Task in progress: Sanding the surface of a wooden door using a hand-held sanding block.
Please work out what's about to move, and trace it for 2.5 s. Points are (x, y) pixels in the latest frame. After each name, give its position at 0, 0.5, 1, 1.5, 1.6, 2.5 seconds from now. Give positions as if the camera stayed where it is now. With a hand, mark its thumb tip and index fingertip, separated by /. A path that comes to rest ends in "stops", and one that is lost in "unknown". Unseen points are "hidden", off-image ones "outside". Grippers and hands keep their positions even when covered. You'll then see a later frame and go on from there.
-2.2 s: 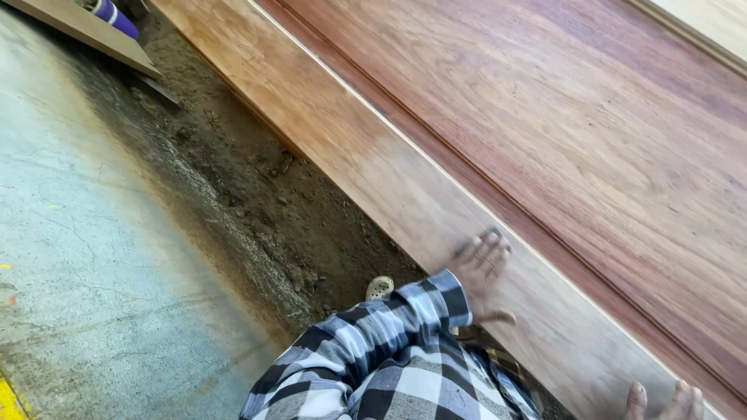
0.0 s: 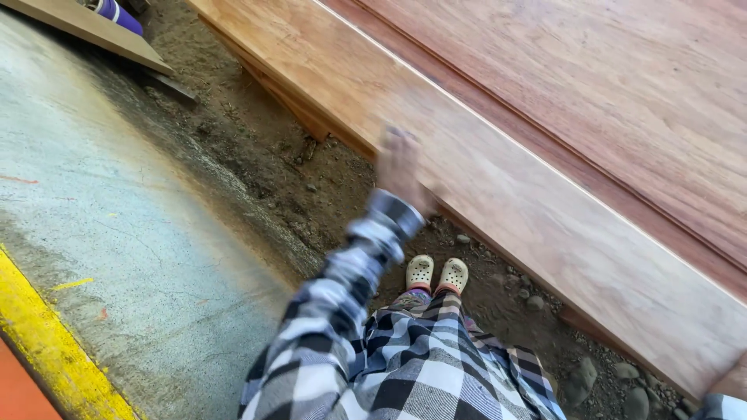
small gray sanding block: (398, 135) (381, 105) (461, 164) (651, 310) (543, 184) (479, 128)
left hand: (448, 194)/(415, 145) (436, 155)/(404, 107) (483, 235)/(476, 174) (625, 375)/(647, 310) (559, 252)/(548, 193) (519, 163)/(479, 122)

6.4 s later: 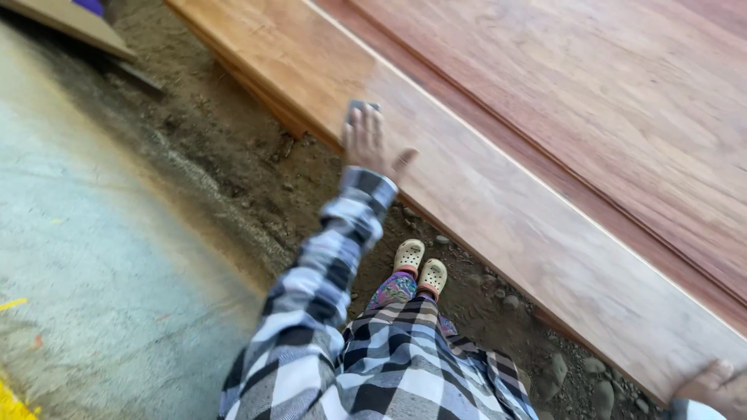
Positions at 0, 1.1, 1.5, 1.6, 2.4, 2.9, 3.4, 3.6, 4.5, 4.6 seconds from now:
small gray sanding block: (363, 112) (701, 338) (605, 256) (490, 210) (528, 230) (615, 265) (734, 399) (574, 285) (595, 254) (668, 307)
left hand: (427, 166)/(394, 121) (369, 113)/(343, 92) (368, 118)/(343, 96) (365, 118)/(342, 97) (354, 119)/(340, 96) (356, 118)/(341, 96) (350, 112)/(341, 94) (350, 108)/(340, 89) (355, 115)/(343, 93) (353, 116)/(341, 93)
right hand: (727, 363)/(736, 371) (633, 317)/(670, 307) (555, 258)/(591, 252) (475, 239)/(506, 215) (502, 262)/(542, 231) (560, 274)/(603, 267) (675, 369)/(723, 384) (542, 309)/(583, 297) (555, 272)/(592, 254) (619, 312)/(658, 304)

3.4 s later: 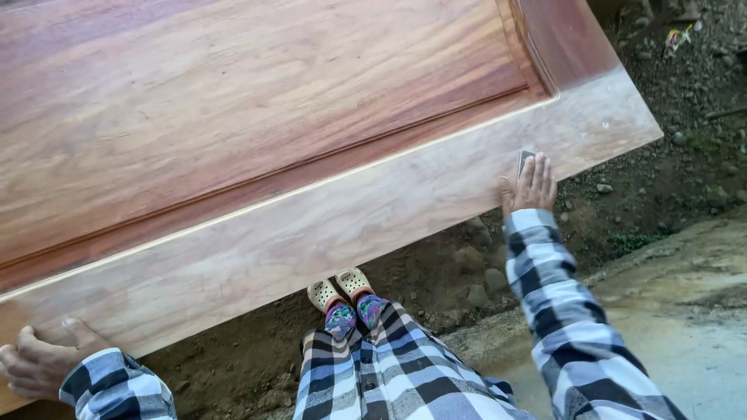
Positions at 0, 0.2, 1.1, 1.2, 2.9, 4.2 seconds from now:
small gray sanding block: (528, 161) (377, 218) (358, 189) (432, 164) (277, 260) (518, 130)
left hand: (70, 329)/(35, 334) (66, 327)/(29, 332) (75, 329)/(34, 334) (73, 332)/(31, 337) (93, 330)/(61, 327) (73, 336)/(38, 335)
right hand: (488, 182)/(516, 157) (382, 257)/(390, 219) (354, 230)/(359, 190) (416, 202)/(428, 166) (263, 324)/(254, 269) (482, 147)/(511, 124)

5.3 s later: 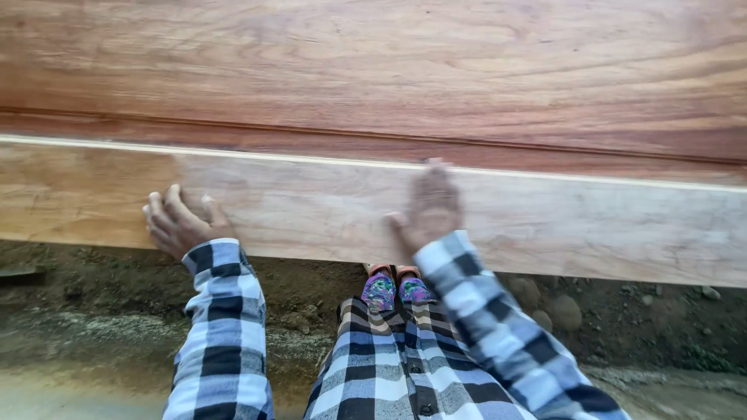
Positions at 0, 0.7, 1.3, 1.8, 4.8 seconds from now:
small gray sanding block: (434, 169) (367, 187) (507, 181) (359, 169) (349, 204)
left hand: (206, 198)/(174, 185) (402, 234)/(367, 190) (522, 248)/(498, 185) (429, 217)/(368, 176) (402, 254)/(341, 217)
right hand: (392, 215)/(428, 168) (702, 241)/(678, 201) (660, 227)/(620, 207) (593, 240)/(611, 218) unknown

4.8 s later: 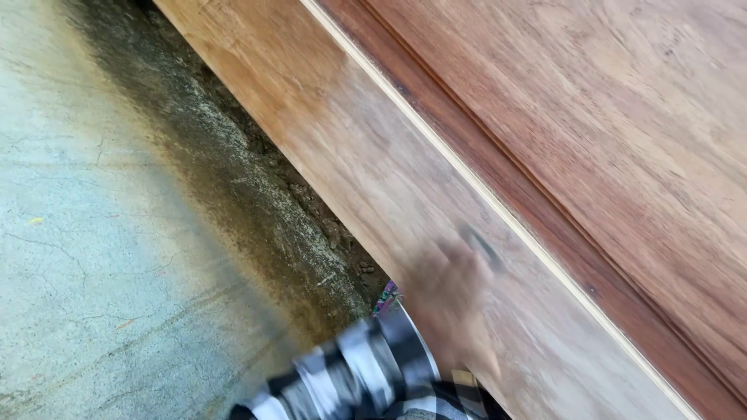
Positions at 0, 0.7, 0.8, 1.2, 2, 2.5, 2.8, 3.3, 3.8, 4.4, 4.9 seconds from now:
small gray sanding block: (481, 249) (572, 372) (523, 287) (314, 111) (552, 351) (491, 361) (328, 211) (462, 302) outside (636, 396) (509, 222)
left hand: (488, 345)/(462, 256) outside/(556, 346) (490, 370)/(502, 292) (369, 176)/(319, 112) (513, 419)/(539, 336) outside/(475, 335) (385, 295)/(349, 226) (457, 390)/(466, 312) outside outside/(615, 353) (548, 321)/(510, 216)

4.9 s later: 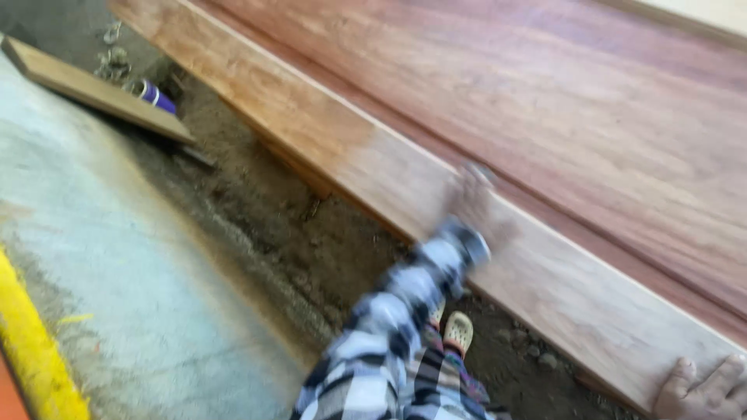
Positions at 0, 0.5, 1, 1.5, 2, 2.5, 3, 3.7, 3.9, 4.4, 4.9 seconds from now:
small gray sanding block: (481, 175) (562, 284) (485, 214) (376, 190) (399, 214) (492, 289) (567, 285) (509, 255) (381, 149) (447, 242) (422, 246)
left hand: (518, 222)/(481, 177) (566, 336)/(565, 279) (509, 263)/(488, 215) (405, 224)/(377, 185) (420, 259)/(403, 235) (486, 332)/(491, 279) (557, 338)/(563, 275) (493, 305)/(502, 248) (402, 187)/(388, 151) (437, 293)/(443, 244) (418, 295)/(420, 240)
right hand: (685, 363)/(738, 368) (649, 347)/(693, 345) (635, 347)/(682, 342) (640, 352)/(685, 347) (639, 352)/(683, 346) (633, 351)/(677, 344) (632, 354)/(676, 346) (621, 333)/(669, 340) (608, 333)/(654, 338) (598, 327)/(647, 340) (606, 332)/(649, 335)

